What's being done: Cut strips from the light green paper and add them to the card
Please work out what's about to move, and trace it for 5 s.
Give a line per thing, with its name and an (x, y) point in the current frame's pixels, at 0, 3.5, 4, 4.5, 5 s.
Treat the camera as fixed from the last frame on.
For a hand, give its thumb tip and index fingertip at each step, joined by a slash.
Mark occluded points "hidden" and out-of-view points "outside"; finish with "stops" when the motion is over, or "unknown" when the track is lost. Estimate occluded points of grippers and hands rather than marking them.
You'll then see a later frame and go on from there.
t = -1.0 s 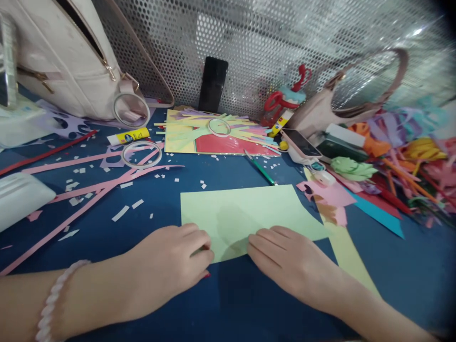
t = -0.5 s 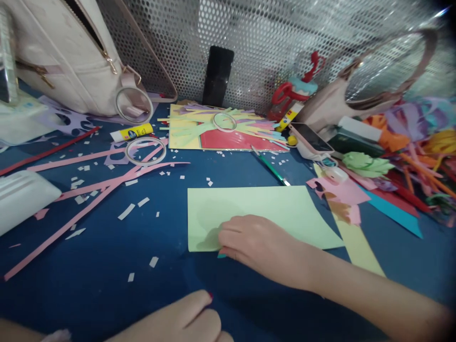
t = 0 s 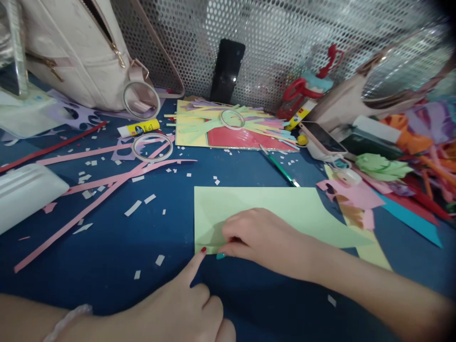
light green paper sheet: (264, 215) (257, 220) stops
right hand: (218, 250)/(240, 250) (227, 245)/(244, 238) (258, 243)/(275, 237) (293, 241)/(310, 235) (289, 246)/(289, 259)

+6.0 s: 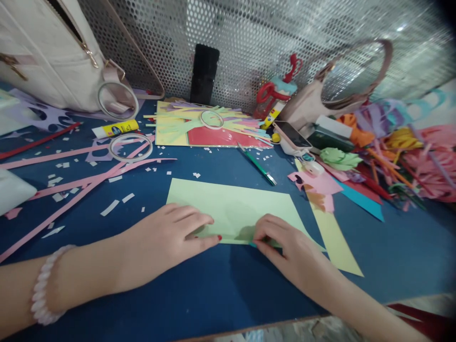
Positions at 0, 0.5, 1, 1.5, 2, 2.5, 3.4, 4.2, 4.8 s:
light green paper sheet: (232, 213) (233, 212) (234, 213) (234, 214) (234, 214) (232, 213) (234, 214) (241, 214) (239, 215)
left hand: (193, 238)/(217, 239) (181, 235)/(215, 241) (192, 244)/(214, 240) (198, 251)/(215, 244) (190, 247)/(211, 242) (202, 305)/(208, 238) (207, 312)/(226, 248) (232, 305)/(253, 255) (235, 308)/(251, 252)
right hand: (260, 236)/(260, 249) (259, 235)/(259, 241) (260, 242)/(262, 252) (259, 245)/(261, 258) (257, 243)/(262, 251) (258, 241)/(262, 248) (249, 247)/(250, 243) (255, 245)/(259, 245) (271, 247)/(285, 240)

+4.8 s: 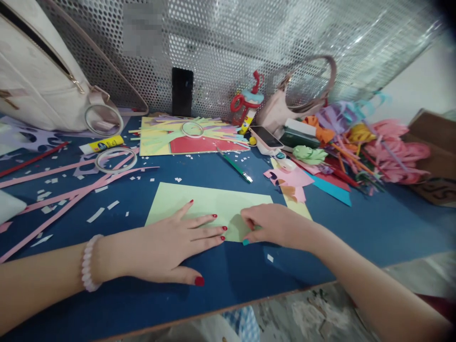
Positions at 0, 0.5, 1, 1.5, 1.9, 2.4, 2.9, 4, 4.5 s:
light green paper sheet: (215, 211) (215, 213) (216, 212) (202, 228) (183, 228) (183, 224) (182, 231) (178, 220) (179, 215)
left hand: (207, 287)/(226, 241) (202, 283)/(223, 242) (200, 282)/(220, 241) (194, 253)/(219, 240) (193, 251)/(212, 219) (190, 317)/(225, 278) unknown
right hand: (246, 237)/(257, 229) (292, 241)/(302, 237) (289, 236)/(270, 231) (243, 182)/(224, 174) (203, 194)/(196, 171) (200, 171)/(201, 145) (201, 169)/(202, 146) (199, 160)/(199, 142) (197, 161)/(189, 148)

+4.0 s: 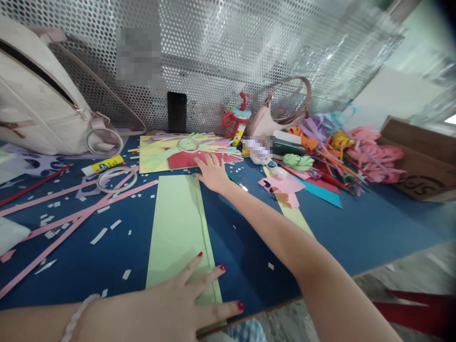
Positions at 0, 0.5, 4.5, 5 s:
light green paper sheet: (180, 235) (181, 230) (178, 218) (178, 216)
green craft knife: (237, 181) (237, 181) hidden (229, 259)
left hand: outside (198, 329)/(228, 282) (200, 290)/(211, 237) (199, 290)/(208, 231)
right hand: (196, 174)/(196, 158) (194, 176)/(187, 164) unknown

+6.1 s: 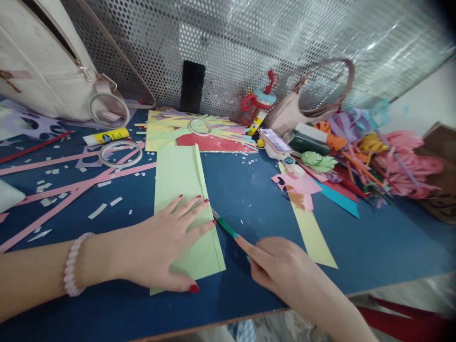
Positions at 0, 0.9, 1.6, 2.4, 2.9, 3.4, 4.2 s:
light green paper sheet: (182, 204) (187, 233) (187, 233) (188, 234) (189, 233) (190, 234) hidden
green craft knife: (228, 228) (236, 252) (229, 231) (223, 214) (222, 212) (218, 197) (212, 178)
left hand: (193, 285)/(216, 223) (197, 268)/(215, 221) (195, 267)/(215, 220) (198, 229)/(211, 199) (194, 219)/(207, 192) (194, 217)/(207, 191) unknown
right hand: (255, 254)/(233, 237) (272, 282)/(243, 266) (257, 255)/(235, 242) (248, 238)/(228, 225) (248, 236)/(229, 224) (239, 218)/(223, 207) (222, 190)/(212, 180)

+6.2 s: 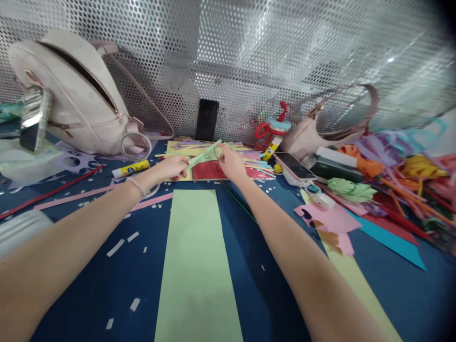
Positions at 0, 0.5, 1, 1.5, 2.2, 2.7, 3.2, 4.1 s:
light green paper sheet: (197, 252) (197, 252) (197, 252) (194, 254) (208, 228) (213, 228) (212, 222) (221, 228)
green craft knife: (241, 204) (241, 204) (241, 204) (264, 217) (265, 197) stops
left hand: (194, 164)/(191, 167) (188, 166)/(192, 161) (191, 202)/(194, 184) (197, 193)/(199, 193) (229, 204)/(241, 184) (196, 245)/(214, 237) (173, 258)/(194, 244) (177, 261)/(199, 244)
right hand: (224, 160)/(218, 146) (219, 162)/(210, 155) (216, 161)/(210, 146) (265, 211)/(251, 190) (266, 217)/(260, 223) (245, 249)/(250, 256) (221, 254)/(222, 256) (182, 280)/(190, 282)

